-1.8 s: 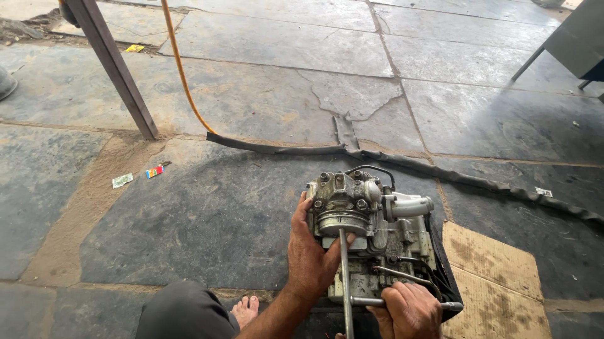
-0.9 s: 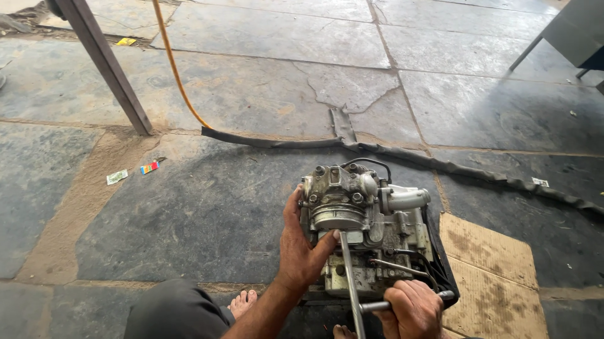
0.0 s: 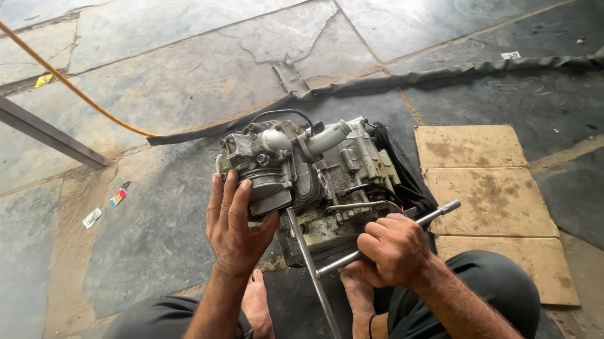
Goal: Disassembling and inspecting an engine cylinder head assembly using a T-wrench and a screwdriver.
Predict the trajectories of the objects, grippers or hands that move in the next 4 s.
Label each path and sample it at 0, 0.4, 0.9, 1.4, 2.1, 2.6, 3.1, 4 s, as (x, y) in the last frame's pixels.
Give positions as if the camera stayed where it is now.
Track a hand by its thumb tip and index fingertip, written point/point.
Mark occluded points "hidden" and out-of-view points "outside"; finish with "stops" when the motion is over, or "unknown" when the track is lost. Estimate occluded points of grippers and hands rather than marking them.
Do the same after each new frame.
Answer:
metal T-handle socket wrench: (338, 265) (342, 258) (336, 253) (363, 213) (350, 143) (324, 124) (309, 132) (309, 137)
left hand: (272, 205)/(245, 183) (276, 213)/(237, 195) (266, 205)/(283, 208) (272, 204)/(290, 209) stops
right hand: (339, 272)/(379, 256) (348, 266)/(384, 253) (332, 256)/(366, 241) (359, 222)/(359, 214) (360, 163)/(358, 153) (343, 155)/(336, 137) (334, 151)/(328, 127) (329, 160)/(323, 132)

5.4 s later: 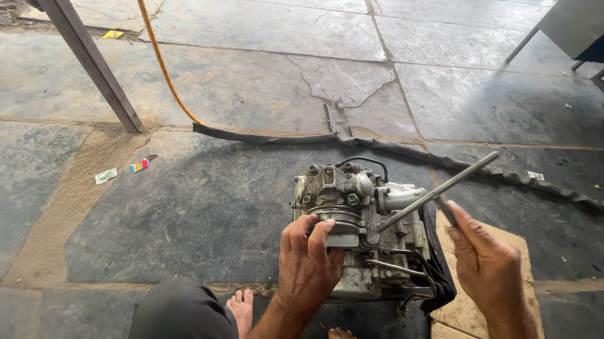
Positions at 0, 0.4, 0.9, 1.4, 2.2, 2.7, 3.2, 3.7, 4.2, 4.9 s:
metal T-handle socket wrench: (442, 204) (426, 209) (424, 206) (428, 208) (443, 198) (469, 203) (441, 232) (434, 249) (397, 278) (469, 281)
round metal cylinder head cover: (340, 234) (338, 235) (341, 235) (338, 234) (357, 264) (339, 274) (339, 275) (340, 270) (346, 279) (394, 273)
left hand: (337, 248)/(328, 220) (338, 249)/(327, 220) (337, 243)/(331, 220) (337, 248)/(330, 222) (352, 268)/(346, 253) (339, 279)/(332, 273) (336, 282)/(329, 274) (344, 280)/(334, 274) (347, 295)/(339, 278) (375, 292)/(339, 233)
right hand: (447, 233)/(446, 212) (443, 233)/(440, 215) (439, 232)/(441, 209) (448, 232)/(452, 207) (447, 227)/(449, 203) (466, 227)/(470, 207) (420, 254)/(411, 257) (405, 267)/(397, 260) (364, 300)/(365, 272) (422, 278)/(422, 262)

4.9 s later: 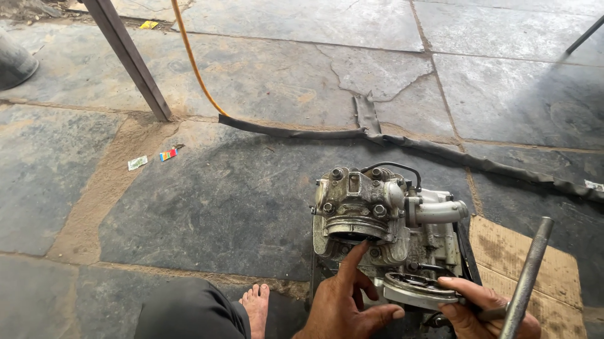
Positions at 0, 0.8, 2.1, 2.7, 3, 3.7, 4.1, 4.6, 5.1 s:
metal T-handle socket wrench: (510, 311) (500, 314) (447, 316) (422, 301) (429, 300) (429, 294) (428, 294) (435, 296) (438, 297)
round metal cylinder head cover: (420, 291) (416, 294) (373, 291) (363, 273) (362, 270) (360, 262) (360, 254) stops
left hand: (397, 312)/(360, 241) (389, 300)/(367, 258) (359, 287)/(342, 264) (339, 269)/(332, 249) (341, 268)/(330, 247) (333, 257)/(327, 243) (335, 251)/(325, 241) stops
right hand: (453, 300)/(453, 282) (449, 304)/(451, 284) (404, 309)/(401, 290) (395, 287)/(400, 276) (397, 286)/(402, 272) (398, 284)/(399, 269) (393, 290)/(391, 276) (395, 296)/(390, 279) (396, 290)/(392, 275)

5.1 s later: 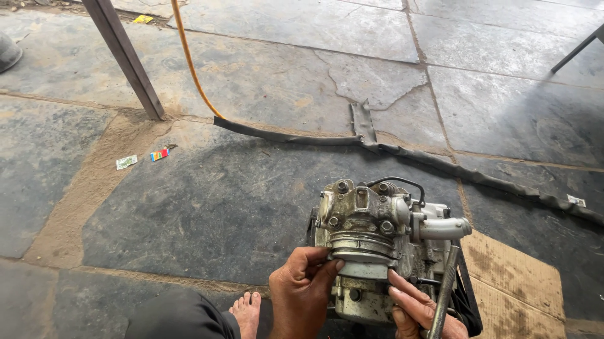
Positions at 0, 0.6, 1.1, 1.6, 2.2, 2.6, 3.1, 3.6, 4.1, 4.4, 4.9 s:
metal T-handle socket wrench: (440, 315) (435, 315) (433, 314) (425, 314) (437, 310) (430, 311) (428, 307) (392, 338) outside outside (359, 336)
left hand: (337, 261)/(331, 253) (337, 259)/(330, 253) (338, 258)/(329, 251) (336, 258)/(329, 249) (335, 258)/(329, 249) (336, 257)/(328, 249) (345, 259)/(325, 239) (345, 259)/(326, 231) stops
right hand: (397, 306)/(394, 290) (394, 304)/(391, 291) (396, 306)/(392, 292) (393, 307)/(388, 289) (401, 304)/(395, 286) (399, 301)/(398, 271) (402, 292)/(401, 265) (387, 331)/(391, 318) (384, 333)/(397, 332) (380, 332)/(390, 331) (360, 333)/(373, 322)

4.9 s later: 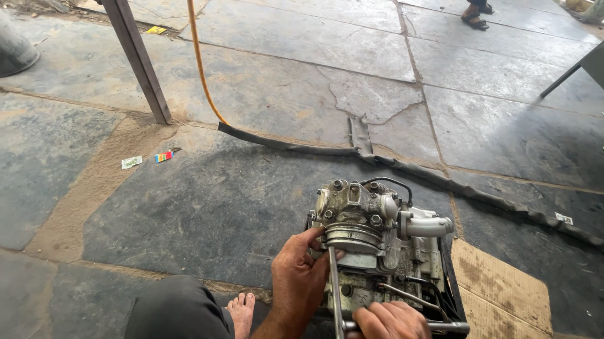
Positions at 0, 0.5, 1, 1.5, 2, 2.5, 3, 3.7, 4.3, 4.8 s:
metal T-handle socket wrench: (349, 326) (343, 319) (354, 333) (365, 331) (371, 332) (375, 329) (382, 331) (382, 331) (367, 324) (358, 324)
right hand: (350, 323)/(362, 314) (341, 322)/(358, 319) (356, 323)/(363, 315) (360, 326)/(371, 315) (368, 325)/(376, 319) (372, 328)/(377, 317) (380, 330)/(381, 319) (379, 333)/(383, 324) (368, 327)/(377, 325) (355, 328)/(370, 325)

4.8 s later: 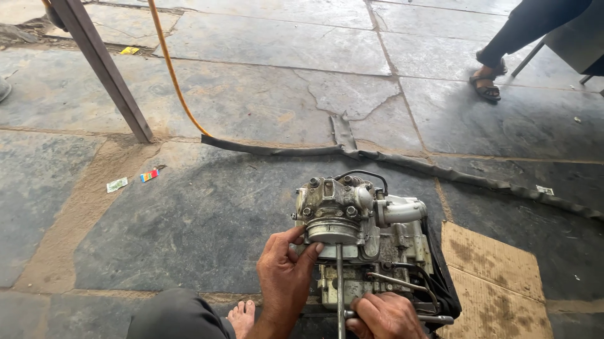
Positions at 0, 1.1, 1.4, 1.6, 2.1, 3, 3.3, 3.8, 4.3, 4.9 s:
metal T-handle socket wrench: (350, 315) (352, 309) (343, 305) (342, 306) (333, 309) (368, 311) (361, 320) (350, 311) (346, 310) (335, 321)
left hand: (321, 246)/(306, 226) (305, 245)/(303, 236) (308, 247)/(307, 237) (307, 246)/(307, 238) (309, 244)/(307, 237) (324, 244)/(306, 229) (323, 244)/(307, 232) (322, 243)/(305, 234) (321, 246)/(305, 233) (308, 249)/(304, 235)
right hand: (347, 319)/(362, 315) (343, 317)/(336, 294) (343, 305)/(341, 283) (343, 307)/(335, 291) (336, 300)/(336, 286) (368, 327)/(369, 318) (355, 318)/(363, 303) (344, 313)/(352, 304) (339, 316)/(349, 309) (332, 323)/(340, 316)

